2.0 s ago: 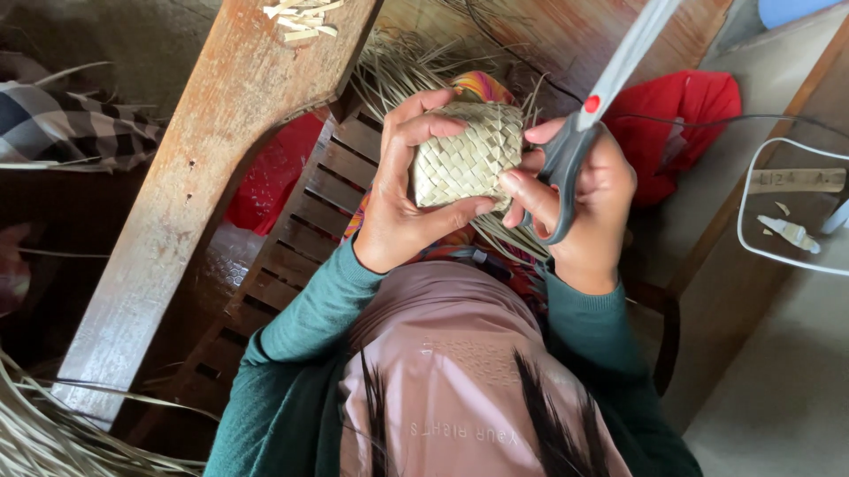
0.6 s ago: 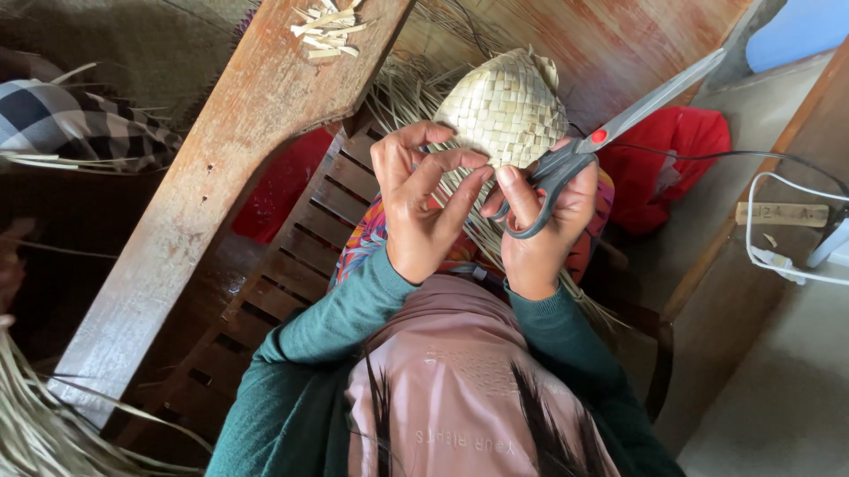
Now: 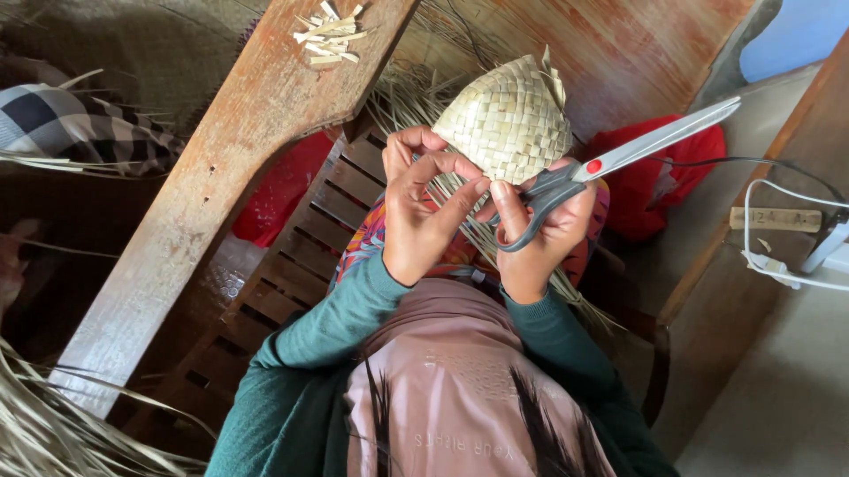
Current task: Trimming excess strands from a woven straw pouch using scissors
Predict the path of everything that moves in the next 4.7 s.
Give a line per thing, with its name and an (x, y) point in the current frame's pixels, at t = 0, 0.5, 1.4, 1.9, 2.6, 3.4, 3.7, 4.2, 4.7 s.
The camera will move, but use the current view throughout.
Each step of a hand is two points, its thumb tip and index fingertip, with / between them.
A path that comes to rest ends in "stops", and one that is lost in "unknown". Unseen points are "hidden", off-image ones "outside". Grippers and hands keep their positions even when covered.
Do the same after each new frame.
woven straw pouch: (505, 122) (500, 126) (480, 152) (468, 183) (464, 175) (453, 178) stops
grey-handled scissors with red pivot: (593, 167) (583, 161) (566, 138) (525, 155) (521, 150) (501, 246) (495, 243) (489, 242) (487, 240)
left hand: (486, 181)/(471, 173) (485, 178)/(466, 179) (476, 194)/(460, 133) (465, 223)/(445, 206) (460, 206)/(449, 206) (446, 193)/(448, 189) (444, 199)/(447, 202) (452, 211)/(448, 206) (452, 211)/(449, 208)
right hand: (497, 179)/(550, 168) (496, 183)/(542, 170) (498, 183)/(523, 171) (490, 192)/(505, 197) (472, 188)/(491, 180) (523, 293)/(514, 285) (512, 287)/(511, 277) (505, 287)/(503, 265) (502, 282)/(515, 269)

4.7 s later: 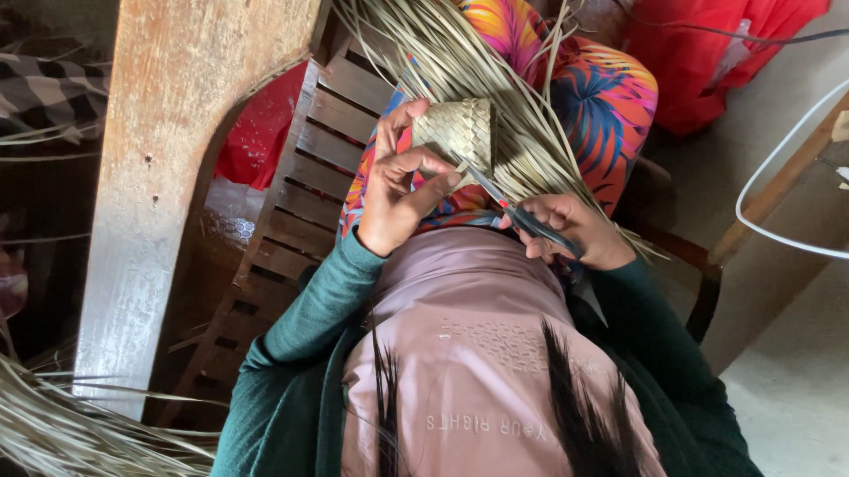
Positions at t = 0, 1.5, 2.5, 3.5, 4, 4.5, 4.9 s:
woven straw pouch: (454, 135) (453, 138) (439, 148) (449, 147) (460, 132) stops
grey-handled scissors with red pivot: (504, 204) (502, 204) (511, 123) (528, 126) (561, 144) (512, 217) (511, 212)
left hand: (458, 177)/(453, 173) (458, 176)/(456, 173) outside (451, 181)/(431, 177) (451, 148)/(449, 146) stops
right hand: (524, 258)/(540, 238) (508, 265)/(529, 252) (464, 185)/(485, 159) (461, 190)/(485, 157) (529, 210)/(547, 184) (526, 266)/(505, 258) (526, 255)/(507, 255)

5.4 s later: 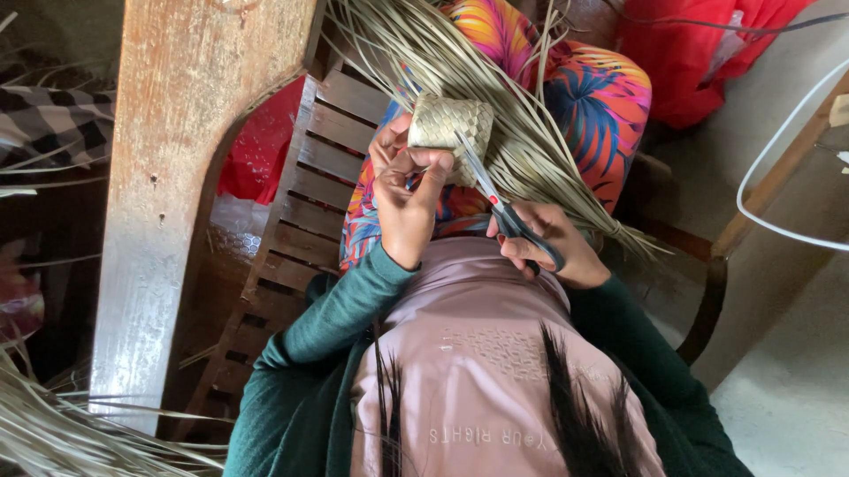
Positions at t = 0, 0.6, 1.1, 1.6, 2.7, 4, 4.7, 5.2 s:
woven straw pouch: (451, 133) (446, 137) (449, 134) (450, 132) (449, 138) (448, 138) (440, 152) (442, 149)
grey-handled scissors with red pivot: (494, 200) (498, 201) (502, 194) (500, 192) (501, 196) (496, 198) (504, 120) (520, 104)
left hand: (445, 159)/(444, 154) (447, 172)/(446, 173) (453, 168)/(449, 168) (451, 166)/(447, 168) (449, 174)/(444, 173) (447, 171)/(443, 170) (384, 145)/(382, 137) outside
right hand: (496, 249)/(502, 243) (510, 250)/(515, 242) (517, 244)/(516, 223) (516, 244)/(526, 232) (530, 239)/(531, 239) (507, 252)/(508, 239) (461, 182)/(481, 153) (469, 175)/(490, 143)

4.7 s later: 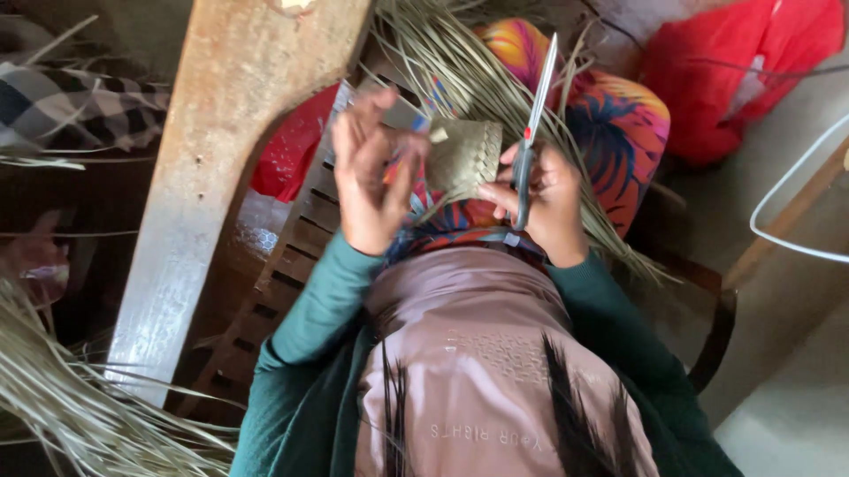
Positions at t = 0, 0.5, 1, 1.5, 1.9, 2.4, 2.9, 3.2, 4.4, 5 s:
woven straw pouch: (464, 158) (467, 155) (477, 159) (475, 160) (484, 161) (482, 155) (482, 153) (480, 153) (478, 156) (472, 173)
grey-handled scissors with red pivot: (528, 133) (545, 119) (552, 111) (549, 119) (557, 121) (544, 233) (528, 218) (524, 216) (581, 188) (537, 149)
left hand: (415, 144)/(415, 136) outside (477, 199)/(461, 183) (476, 190)/(465, 177) (482, 188)/(485, 182) (480, 185)/(478, 184) (478, 192)/(484, 191) (477, 191)/(483, 189) (470, 195)/(479, 186) outside
right hand: (481, 188)/(503, 162) (490, 181)/(513, 153) (497, 176)/(516, 149) (494, 180)/(514, 152) (517, 186)/(534, 156) (573, 285)/(551, 269) (537, 268)/(534, 239) (525, 268)/(534, 247) (548, 245)/(564, 218) (497, 206)/(516, 182)

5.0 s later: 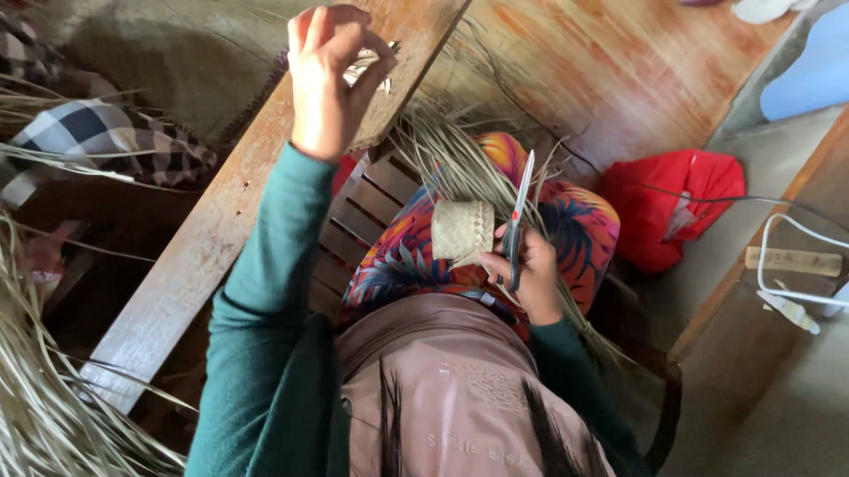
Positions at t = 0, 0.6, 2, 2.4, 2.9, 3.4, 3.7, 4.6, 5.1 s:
woven straw pouch: (463, 229) (476, 222) (516, 185) (518, 164) (525, 157) (479, 213) (472, 221) (460, 214) (459, 209)
grey-handled scissors with red pivot: (515, 216) (551, 204) (635, 174) (629, 178) (640, 155) (543, 167) (528, 177) (515, 167) (516, 248)
left hand: (397, 59)/(384, 65) (428, 125)/(432, 89) (514, 232)/(503, 214) (516, 221)/(509, 215) (457, 213)/(449, 213) (484, 239)/(474, 200) (473, 234)/(462, 218) (470, 226)/(469, 218) (458, 228)/(457, 224)
right hand: (480, 258)/(497, 240) (500, 247)/(521, 227) (544, 216)/(573, 193) (533, 207)/(570, 187) (549, 183)/(583, 166) (504, 202)/(511, 190) (489, 209)/(500, 199) (476, 206)/(488, 192) (522, 298)/(529, 296)

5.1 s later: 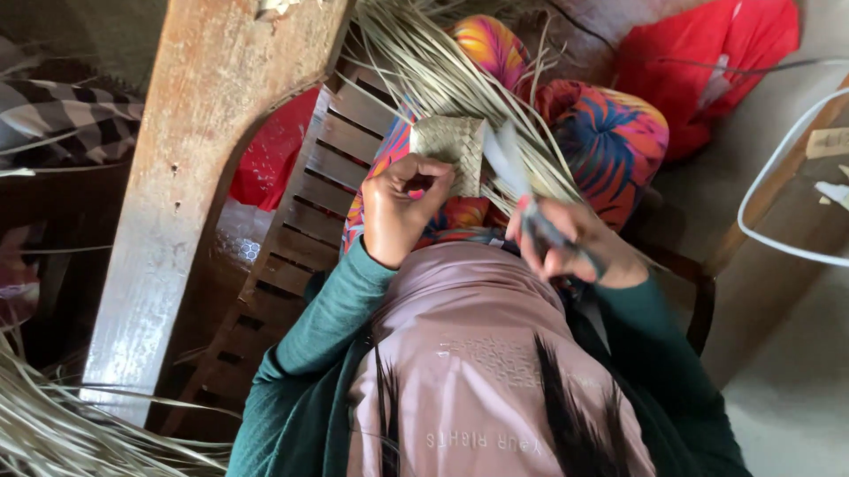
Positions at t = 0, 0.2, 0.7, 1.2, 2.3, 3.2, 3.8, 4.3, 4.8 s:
woven straw pouch: (447, 152) (449, 154) (445, 147) (448, 148) (447, 150) (448, 155) (465, 142) (476, 132) (488, 128)
grey-handled scissors with red pivot: (524, 203) (505, 236) (497, 223) (493, 215) (493, 215) (530, 151) (559, 154) (588, 129) (580, 179)
left hand: (449, 176)/(448, 171) (446, 178)/(442, 168) (444, 179)/(439, 176) (446, 182)/(443, 184) (444, 184)/(445, 184) (290, 90)/(299, 100) outside (316, 20)/(295, 24) (467, 206)/(448, 182)
right hand: (537, 270)/(545, 257) (514, 290)/(511, 264) (507, 271)/(509, 250) (503, 268)/(503, 245) (497, 267)/(502, 245) (469, 194)/(497, 168) (484, 189)/(516, 169) (502, 182)/(535, 154) (492, 195)/(531, 177)

